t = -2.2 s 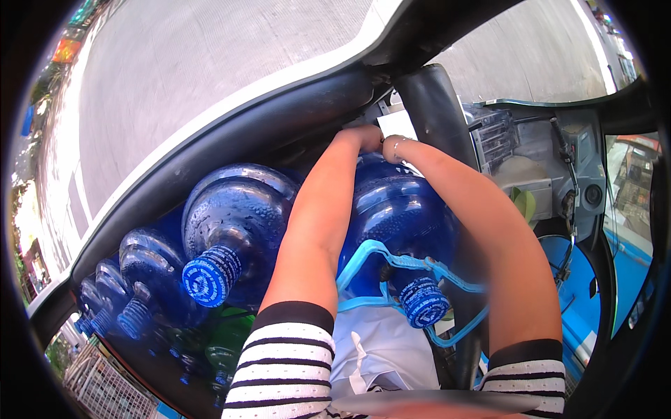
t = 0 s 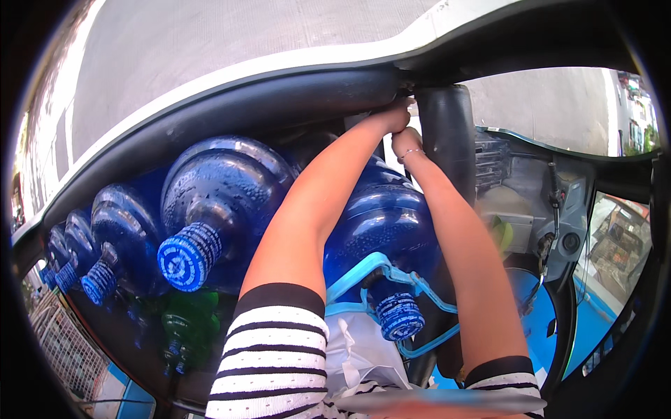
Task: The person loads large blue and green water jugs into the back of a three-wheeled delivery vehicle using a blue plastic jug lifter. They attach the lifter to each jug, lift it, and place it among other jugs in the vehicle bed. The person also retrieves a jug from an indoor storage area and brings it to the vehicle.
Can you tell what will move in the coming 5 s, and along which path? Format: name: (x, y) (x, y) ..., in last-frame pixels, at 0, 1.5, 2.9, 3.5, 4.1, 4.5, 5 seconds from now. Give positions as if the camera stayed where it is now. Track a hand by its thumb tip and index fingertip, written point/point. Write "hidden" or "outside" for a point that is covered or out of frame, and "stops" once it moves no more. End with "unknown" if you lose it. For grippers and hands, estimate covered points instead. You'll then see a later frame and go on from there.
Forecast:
left hand: (407, 110)/(408, 107) (390, 110)/(387, 118) (381, 121)/(378, 114) (382, 109)/(381, 108) (386, 119)/(384, 113) (388, 123)/(385, 119) (388, 125)/(384, 118)
right hand: (392, 135)/(392, 138) (383, 128)/(385, 132) (380, 117)/(387, 123) (387, 115)/(387, 125) stops

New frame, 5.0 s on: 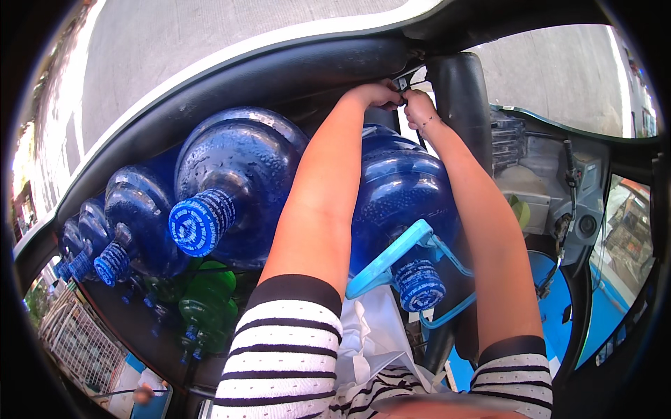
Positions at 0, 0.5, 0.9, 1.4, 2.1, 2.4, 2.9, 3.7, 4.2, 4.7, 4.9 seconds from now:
left hand: (402, 101)/(398, 95) (397, 103)/(394, 101) (393, 103)/(393, 102) (391, 103)/(388, 100) (385, 95)/(388, 98) (374, 101)/(376, 107) (384, 79)/(386, 85) (396, 110)/(392, 116) (377, 95)/(375, 99) (372, 103)/(376, 105) (366, 107)/(371, 104)
right hand: (403, 93)/(400, 98) (402, 94)/(399, 104) (399, 93)/(395, 104) (397, 94)/(395, 105) (402, 90)/(399, 101) (405, 88)/(402, 97) (393, 113)/(397, 109) (462, 188)/(459, 160) (337, 263)/(358, 250) (324, 246)/(312, 248) (328, 241)/(317, 242)

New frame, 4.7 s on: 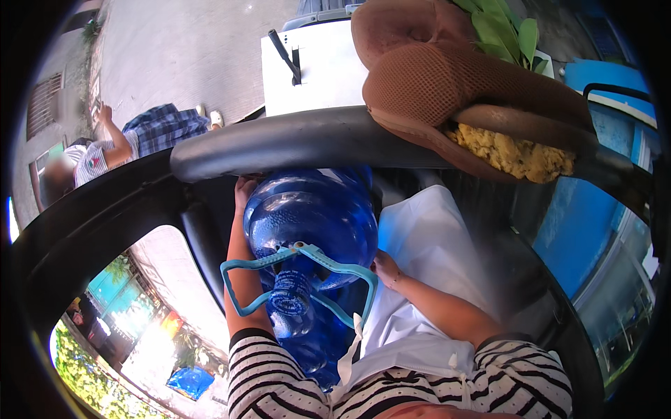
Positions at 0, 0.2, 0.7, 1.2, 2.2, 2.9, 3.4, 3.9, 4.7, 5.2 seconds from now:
black rubber strap: hidden hidden hidden hidden (282, 154) (262, 147) (263, 149) (272, 151) (267, 164) (267, 162)
left hand: (253, 181)/(257, 174) (256, 186)/(257, 178) (255, 188)/(255, 181) (271, 177)/(274, 171) (276, 164)/(279, 158) (248, 162)/(252, 158) (249, 166)/(252, 160) (255, 165)/(259, 159) (247, 170)/(247, 166) (253, 152)/(254, 150)
right hand: (370, 247)/(367, 257) (368, 239)/(365, 250) (365, 235)/(365, 232) (403, 203)/(412, 207) (290, 155)/(294, 146) (266, 152)/(277, 141) (271, 163)/(261, 133) (217, 161)/(214, 158) (234, 167)/(238, 165) (231, 174)/(233, 171)

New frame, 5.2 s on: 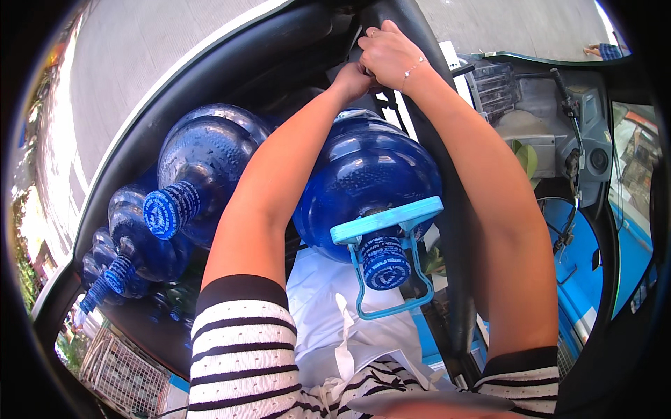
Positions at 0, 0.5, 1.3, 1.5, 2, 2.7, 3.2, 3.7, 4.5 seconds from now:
black rubber strap: (388, 104) (387, 100) (388, 101) (388, 101) (389, 102) (377, 81) (372, 84) stops
left hand: (386, 80)/(384, 77) (385, 79)/(382, 76) (381, 76)/(375, 77) (382, 75)/(374, 76) (383, 79)/(383, 79) (381, 83)/(376, 80) (374, 85)/(367, 80) (364, 84)/(370, 82) (372, 73)/(375, 79)
right hand: (371, 66)/(373, 66) (370, 61)/(371, 58) (381, 64)/(377, 56) (375, 66)/(370, 58) (442, 79)/(435, 81) (369, 109)/(391, 84) (369, 92)/(380, 78) (370, 94)/(376, 81) (369, 88)/(377, 84)

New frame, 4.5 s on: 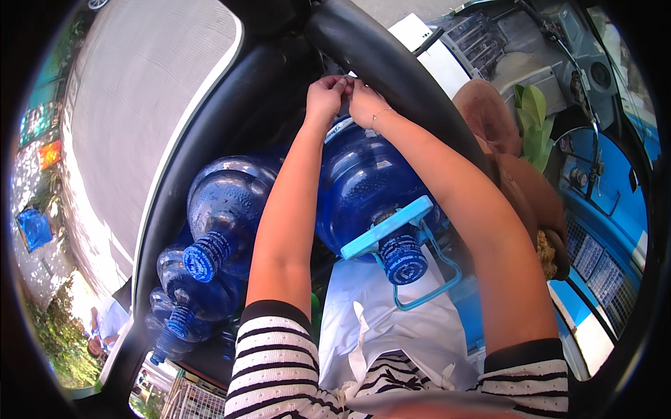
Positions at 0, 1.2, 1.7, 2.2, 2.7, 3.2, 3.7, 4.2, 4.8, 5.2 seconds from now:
black rubber strap: (348, 89) hidden hidden hidden hidden (310, 86) (310, 90) (313, 122) hidden hidden
left hand: (344, 79)/(350, 82) (336, 90)/(335, 82) (334, 88)/(332, 80) (334, 85)/(331, 81) (330, 88)/(327, 83) (335, 93)/(332, 89) (329, 96)/(328, 93) (330, 125)/(330, 119) (342, 167)/(340, 150) (330, 283)/(329, 274)
right hand: (347, 93)/(354, 86) (327, 108)/(326, 93) (336, 95)/(335, 84) (336, 91)/(336, 85) (331, 95)/(332, 88) (328, 99)/(327, 98) (331, 104)/(330, 96) (341, 111)/(332, 80) (502, 258)/(496, 250) (547, 281)/(554, 270)

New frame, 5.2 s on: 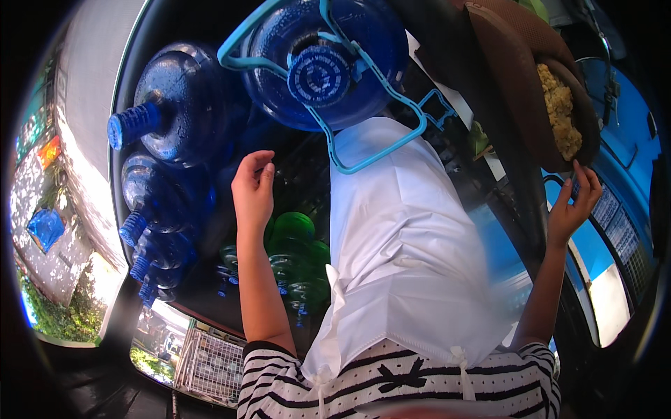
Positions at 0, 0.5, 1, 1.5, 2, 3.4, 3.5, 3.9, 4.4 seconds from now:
large blue water jug: (325, 58) (325, 58) (309, 70) (335, 48) (328, 36) (300, 57) (294, 53) (298, 51) (288, 52)
blue plastic jug lifter: (323, 68) (323, 68) (324, 96) outside outside outside outside outside outside
left hand: (271, 162)/(270, 152) (318, 185)/(312, 174) (349, 99)/(291, 93) (352, 132)/(334, 127) (342, 76)/(312, 81) (311, 78)/(295, 75) (306, 77)/(292, 72) (300, 71)/(287, 67) (284, 64)/(275, 59)
right hand: (569, 178)/(576, 161) (529, 180)/(547, 165) (529, 183)/(546, 166) (535, 181)/(552, 171) (372, 65)/(381, 26) (344, 31)/(321, 8) (341, 24)/(318, 4) (323, 34)/(306, 16) (309, 77)/(272, 50)

